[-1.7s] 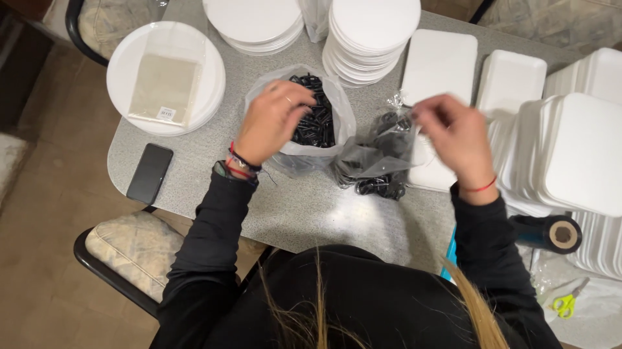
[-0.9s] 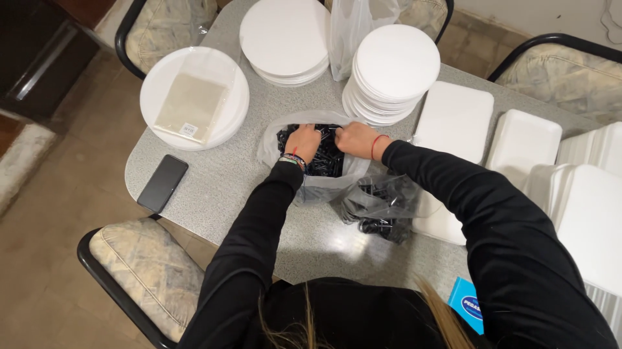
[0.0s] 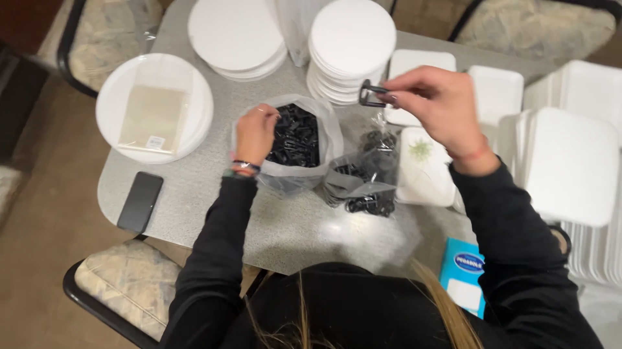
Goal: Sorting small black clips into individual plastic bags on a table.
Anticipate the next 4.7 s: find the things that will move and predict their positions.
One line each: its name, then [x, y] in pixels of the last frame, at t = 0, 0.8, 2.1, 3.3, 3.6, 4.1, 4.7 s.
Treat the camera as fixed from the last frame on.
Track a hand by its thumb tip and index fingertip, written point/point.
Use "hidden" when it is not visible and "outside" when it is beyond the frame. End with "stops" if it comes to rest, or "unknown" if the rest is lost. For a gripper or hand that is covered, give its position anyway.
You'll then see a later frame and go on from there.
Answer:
small clear plastic bag of black clips: [354, 178] [374, 181] [370, 179] [362, 176] [361, 175] [359, 176] [374, 179]
black plastic clip: [374, 95] [436, 148] [398, 150] hidden hidden hidden hidden
left hand: [275, 115]/[273, 113] [362, 196]/[359, 191] [393, 155]/[396, 146] [285, 140]/[287, 137] [292, 118]/[297, 117] [295, 120]/[297, 117] [385, 174]/[389, 167]
right hand: [392, 98]/[388, 89] [442, 157]/[448, 154] [405, 166]/[413, 162] [396, 162]/[400, 167] [398, 162]/[401, 167] [394, 162]/[396, 165] [403, 159]/[401, 164]

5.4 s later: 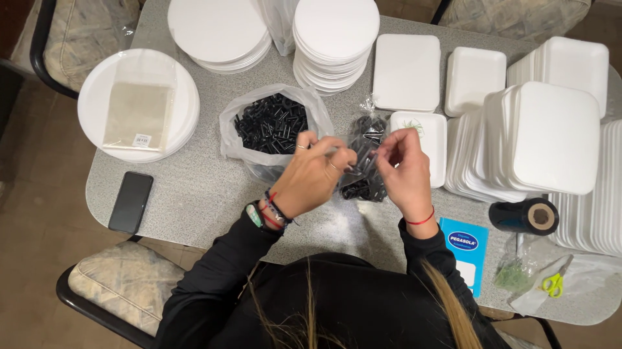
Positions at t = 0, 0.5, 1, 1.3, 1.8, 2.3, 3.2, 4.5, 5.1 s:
small clear plastic bag of black clips: [358, 163] [355, 162] [358, 158] [356, 161] [339, 163] [339, 161] [340, 160] [344, 168] [335, 163]
left hand: [342, 164]/[350, 159] [346, 151]/[350, 141] [347, 166]/[349, 167] [346, 192]/[333, 172] [278, 106]/[282, 105] [285, 131]/[279, 129] [273, 98]/[281, 96] [351, 151]/[353, 143] [262, 133]/[268, 130]
right hand: [375, 151]/[384, 143] [376, 156]/[377, 148] [377, 163]/[368, 138] [382, 159]/[371, 137] [381, 158]/[371, 136] [378, 157]/[371, 142] [376, 158]/[372, 136] stops

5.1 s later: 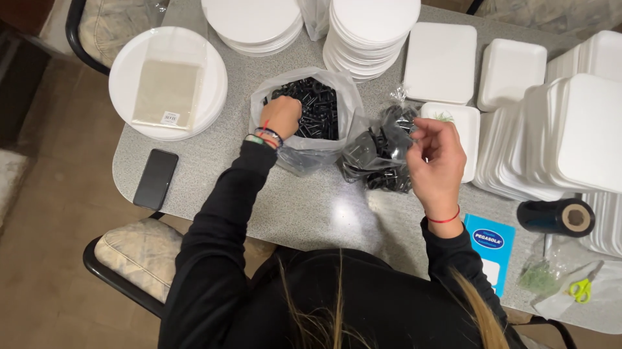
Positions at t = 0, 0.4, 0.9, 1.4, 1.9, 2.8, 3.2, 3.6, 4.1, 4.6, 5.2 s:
small clear plastic bag of black clips: [371, 151] [377, 151] [381, 151] [395, 155] [397, 149] [382, 150] stops
left hand: [292, 117]/[298, 114] [295, 125]/[294, 120] [320, 90]/[332, 81] [388, 141]/[397, 132] [381, 131]/[386, 121] [318, 84]/[319, 78] [315, 142]/[311, 118] [306, 122]/[308, 112] [362, 93]/[371, 84] [379, 129]/[401, 126] [312, 117]/[318, 113]
right hand: [415, 144]/[418, 123] [414, 146]/[415, 125] [414, 143]/[419, 124] [427, 140]/[443, 124] [424, 141]/[437, 124] [424, 139]/[431, 125] [421, 136]/[426, 124] [408, 138]/[420, 119] [417, 131]/[421, 120] [419, 132]/[430, 120] [415, 132]/[424, 122]

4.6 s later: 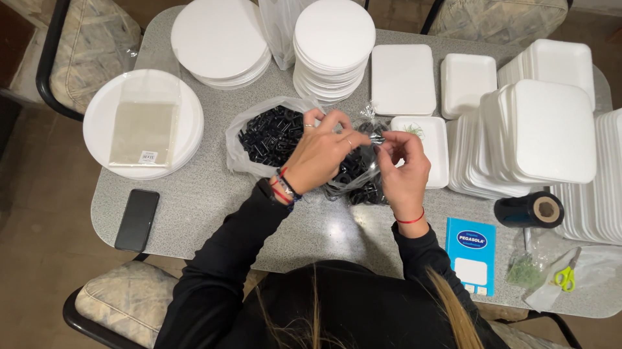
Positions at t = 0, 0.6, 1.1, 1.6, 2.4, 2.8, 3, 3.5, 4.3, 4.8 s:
left hand: [343, 148]/[362, 144] [284, 144]/[289, 138] [290, 149]/[294, 149] [324, 129]/[332, 123] [336, 158]/[336, 155] [333, 147]/[336, 145] [331, 147]/[334, 141] [343, 168]/[353, 124] [352, 148]/[353, 144] [360, 166]/[367, 167]
right hand: [380, 148]/[388, 136] [376, 148]/[382, 138] [377, 149]/[381, 141] [378, 149]/[383, 139] [392, 145]/[397, 133] [384, 154]/[382, 151] [378, 157]/[378, 144] [357, 159]/[357, 137] [362, 149]/[367, 145] [358, 121]/[350, 121]

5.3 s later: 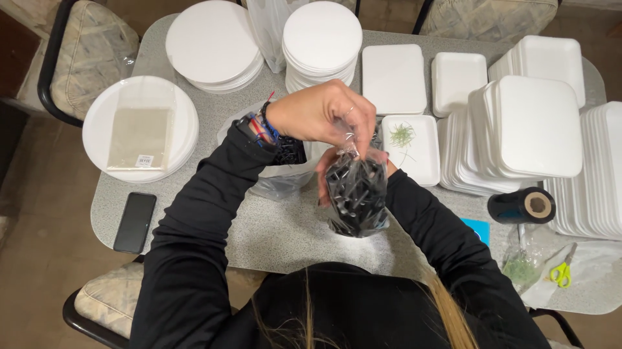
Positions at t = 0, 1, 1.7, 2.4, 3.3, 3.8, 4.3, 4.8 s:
small clear plastic bag of black clips: [356, 189] [341, 175] [328, 178] [331, 174] [331, 177] stops
green twist tie: hidden [409, 150] [409, 150] [409, 150] [409, 150] [403, 156] [360, 142] [332, 154]
left hand: [351, 159]/[358, 159] [344, 159]/[351, 155] [335, 150]/[335, 145] [325, 173]/[331, 147] [325, 162]/[331, 155] [324, 160]/[329, 156] [324, 159]/[330, 157] [324, 159]/[324, 156]
right hand: [355, 145]/[321, 172] [322, 182]/[348, 152] [331, 165]/[334, 156] [337, 155]/[334, 153] [417, 152]/[417, 151] [401, 160]/[407, 163] [362, 149]/[363, 144] [335, 159]/[333, 157]

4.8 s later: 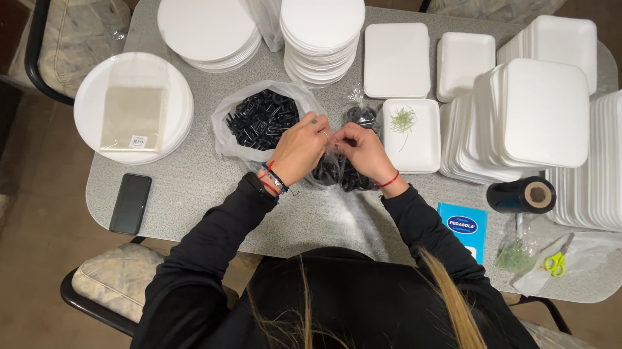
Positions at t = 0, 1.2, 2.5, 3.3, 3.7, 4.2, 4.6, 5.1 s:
green twist tie: [331, 142] [329, 146] [343, 141] [349, 142] [346, 138] [344, 140] [349, 141] [346, 146]
left hand: [323, 146]/[323, 143] [325, 140]/[324, 142] [332, 148]/[333, 144] [337, 145]/[334, 142] [334, 143]/[333, 140] [335, 142]/[333, 138] [340, 140]/[335, 139] [336, 135]/[333, 133]
right hand: [335, 146]/[333, 144] [325, 156]/[337, 148] [345, 143]/[353, 150] [354, 146]/[353, 156] [355, 152]/[346, 139] [353, 157]/[348, 147] [351, 149]/[355, 149] [351, 153]/[344, 156]

